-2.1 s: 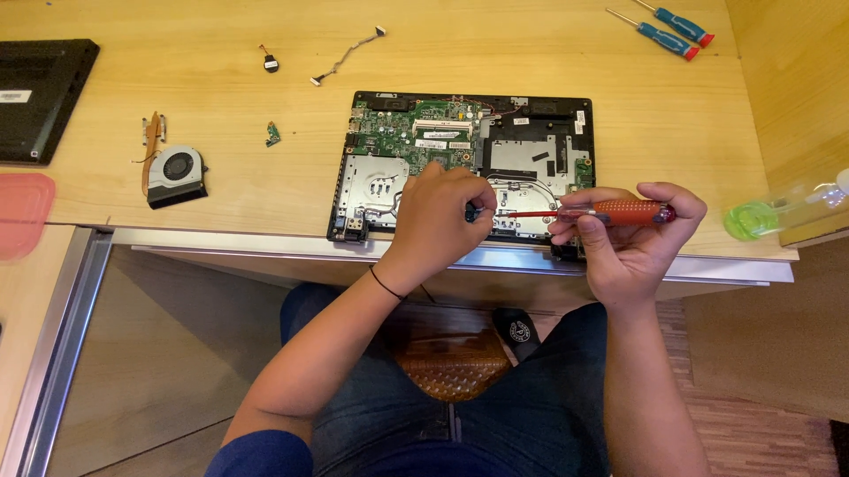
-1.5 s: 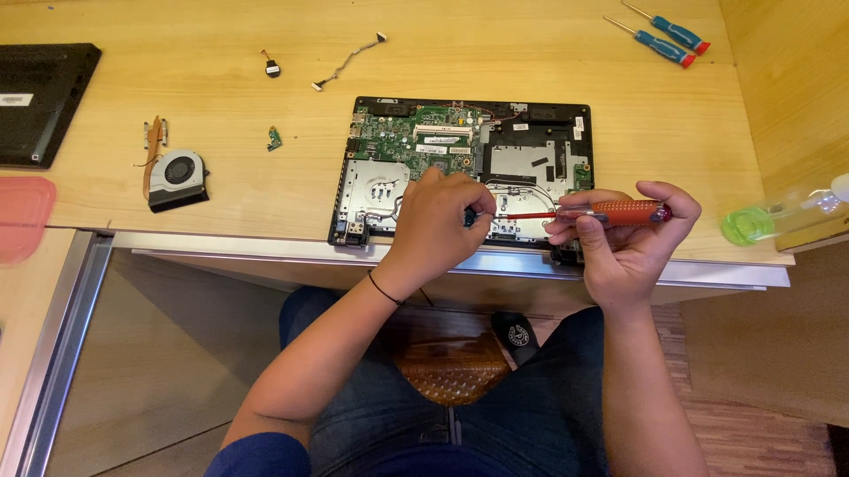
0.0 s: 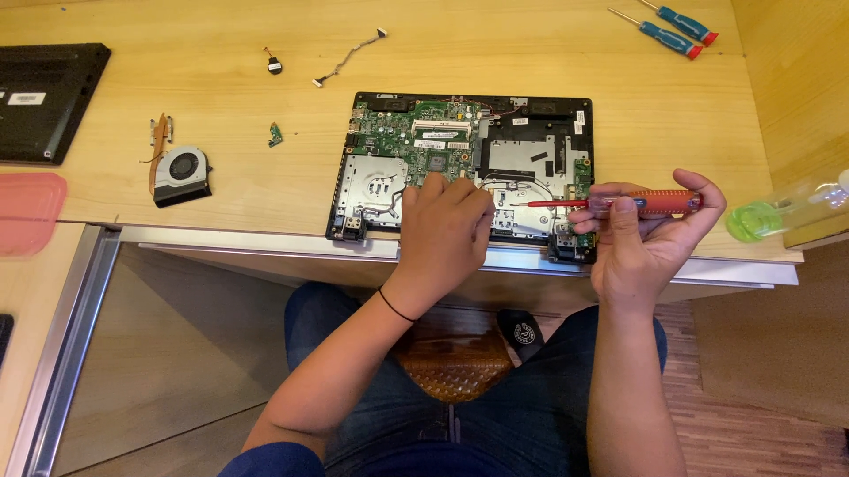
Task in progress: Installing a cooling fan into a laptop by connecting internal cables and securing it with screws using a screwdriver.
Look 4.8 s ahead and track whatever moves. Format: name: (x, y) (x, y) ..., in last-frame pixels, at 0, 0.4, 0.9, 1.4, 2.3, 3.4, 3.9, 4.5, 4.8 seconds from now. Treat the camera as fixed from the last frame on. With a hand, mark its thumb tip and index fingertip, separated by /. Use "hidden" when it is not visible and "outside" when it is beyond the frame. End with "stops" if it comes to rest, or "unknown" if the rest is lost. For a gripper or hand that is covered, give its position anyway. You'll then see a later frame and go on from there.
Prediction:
red-handled screwdriver: (634, 203) (635, 203) (627, 192) (608, 179) (597, 185) (654, 202) (653, 205) stops
left hand: (477, 212)/(482, 219) (480, 215)/(486, 200) (469, 217)/(489, 214) (464, 217)/(484, 211) (465, 214)/(483, 210) (482, 224)/(484, 229) (482, 228)/(499, 227) (499, 228)/(500, 233) (498, 223)/(498, 231)
right hand: (620, 191)/(672, 183) (620, 190)/(674, 184) (604, 187)/(659, 169) (579, 174)/(637, 151) (569, 183)/(625, 157) (639, 190)/(698, 179) (639, 193)/(699, 182) (636, 202)/(689, 182) (635, 200)/(690, 183)

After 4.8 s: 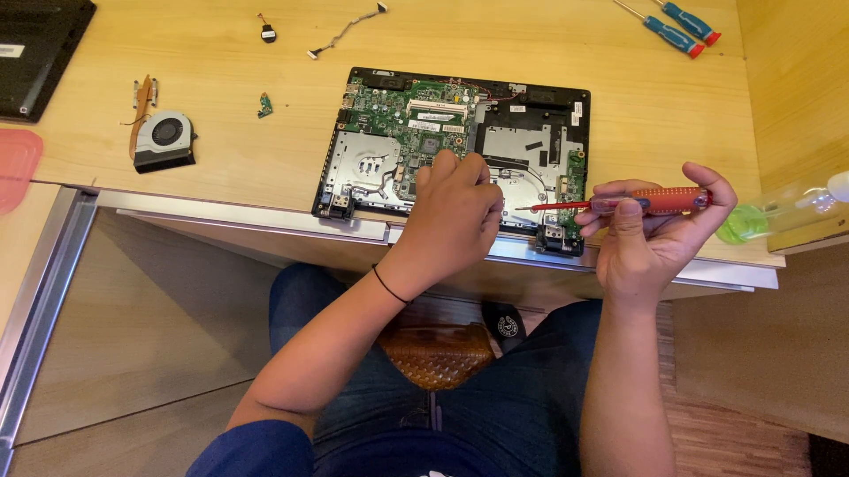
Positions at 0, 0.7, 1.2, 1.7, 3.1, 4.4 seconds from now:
red-handled screwdriver: (642, 203) (641, 203) (595, 114) (503, 153) (514, 162) (517, 159)
left hand: (488, 210)/(488, 218) (477, 186)/(474, 189) (477, 185)/(472, 189) (481, 189)/(473, 187) (476, 197)/(486, 195) (471, 199)/(487, 191)
right hand: (627, 193)/(682, 179) (627, 194)/(684, 179) (579, 108)/(622, 82) (534, 169)/(494, 167) (533, 181)/(502, 162) (521, 180)/(496, 160)

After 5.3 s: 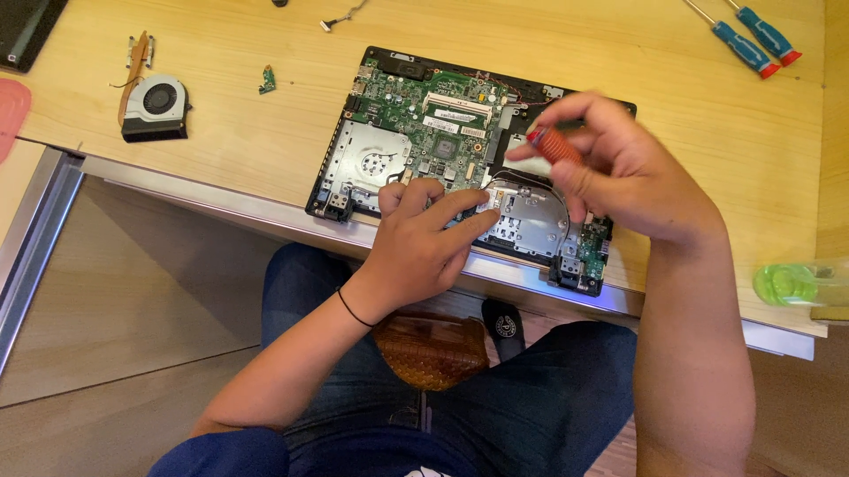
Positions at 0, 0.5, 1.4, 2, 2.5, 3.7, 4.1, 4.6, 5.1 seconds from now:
red-handled screwdriver: (556, 150) (628, 100) (580, 122) (540, 168) (514, 165) hidden (536, 177) (504, 176) (504, 175)
left hand: (461, 230)/(495, 218) (468, 221)/(494, 214) (462, 219)/(486, 216) (470, 220)/(490, 204) (508, 188)/(518, 182) (515, 216)/(499, 198) (526, 205)/(499, 195) (490, 201)/(482, 199) (503, 209)/(492, 202)
right hand: (553, 170)/(544, 131) (627, 119)/(689, 21) (570, 148)/(615, 65) (529, 193)/(548, 133) (553, 166)/(497, 161) (574, 206)/(522, 197) (566, 204)/(518, 178) (549, 205)/(509, 181) (524, 201)/(512, 182)

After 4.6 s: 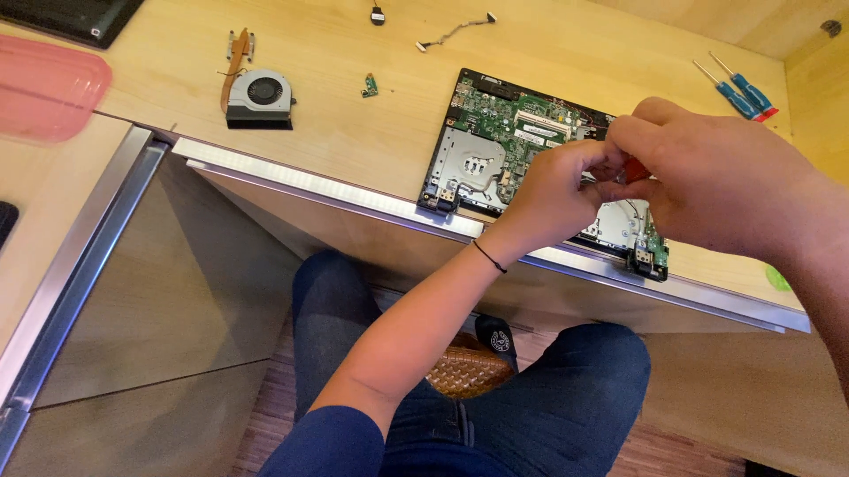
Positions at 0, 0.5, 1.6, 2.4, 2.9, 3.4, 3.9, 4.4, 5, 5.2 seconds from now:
red-handled screwdriver: (633, 170) (632, 169) (625, 164) (630, 165) (796, 66) (682, 99) (678, 96) (666, 101) stops
cooling fan with copper heat pipe: (260, 94) (260, 94) (260, 94) (260, 94) (260, 94) (260, 94) (246, 83) (414, 142) (463, 155) (468, 153)
small green circuit board: (370, 86) (370, 86) (370, 86) (376, 84) (378, 87) (378, 76) (377, 66) stops
left hand: (611, 191)/(615, 186) (635, 194)/(620, 190) (339, 96)/(358, 54) (372, 92)/(372, 80) (381, 97)/(383, 85) (376, 107)/(385, 74) (268, 104)/(212, 60) (401, 177)/(409, 109) (445, 176)/(465, 150) (449, 177)/(467, 156)
right hand: (672, 192)/(637, 173) (643, 191)/(633, 176) (637, 176)/(606, 164) (634, 179)/(625, 162) (847, 100)/(829, 78) (703, 113)/(708, 96) (687, 119)/(686, 101) (682, 127)/(670, 108) stops

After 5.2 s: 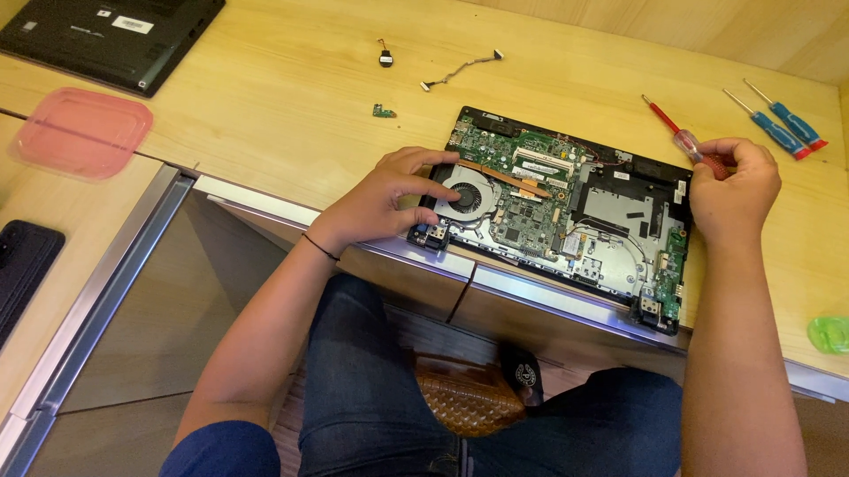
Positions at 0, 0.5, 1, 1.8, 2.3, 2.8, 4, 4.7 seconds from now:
red-handled screwdriver: (688, 143) (689, 145) (678, 142) (678, 142) (678, 142) (678, 142) (716, 148) (627, 102)
left hand: (441, 221)/(459, 201) (440, 218)/(457, 195) (436, 209)/(451, 193) (427, 213)/(446, 186) (431, 215)/(448, 187) (433, 216)/(440, 204) (479, 149)/(469, 159) (534, 185)/(538, 186)
right hand: (708, 168)/(701, 147) (710, 168)/(704, 149) (497, 222)/(484, 213) (478, 216)/(469, 212) (467, 223)/(456, 213) (471, 221)/(458, 219) (741, 157)/(750, 146) (648, 77)/(678, 8)

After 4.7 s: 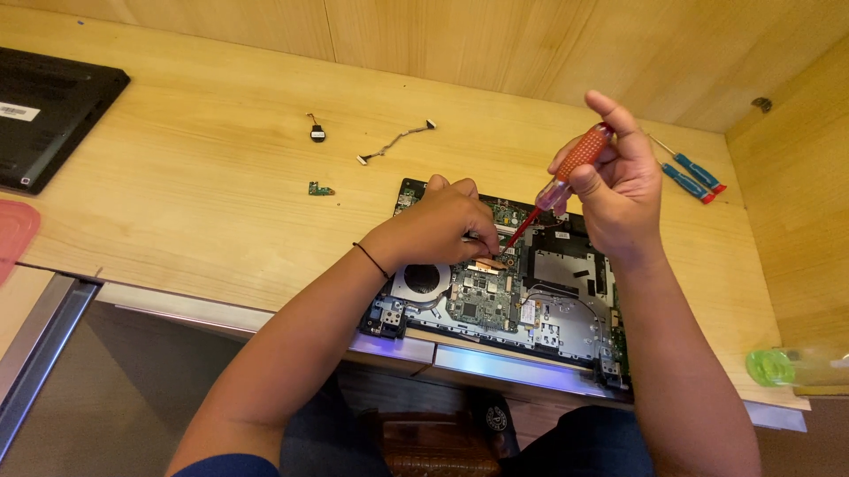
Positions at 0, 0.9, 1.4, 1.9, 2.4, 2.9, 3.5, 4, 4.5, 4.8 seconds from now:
red-handled screwdriver: (564, 179) (561, 181) (562, 180) (566, 178) (565, 185) (562, 188) (554, 196) (556, 201) stops
left hand: (486, 256)/(490, 257) (482, 273)/(493, 254) (481, 266)/(487, 252) (482, 270)/(487, 256) (482, 272)/(482, 261) (483, 273)/(484, 262) (484, 278)/(493, 251) (405, 293)/(415, 278) (404, 280)/(418, 267) (481, 260)/(499, 240)
right hand: (582, 162)/(596, 97) (566, 164)/(579, 119) (566, 162)/(581, 118) (568, 163)/(582, 119) (568, 172)/(580, 126) (564, 180)/(574, 132) (540, 208)/(554, 147) (543, 210)/(555, 151) (552, 210)/(551, 158) (540, 221)/(551, 169)

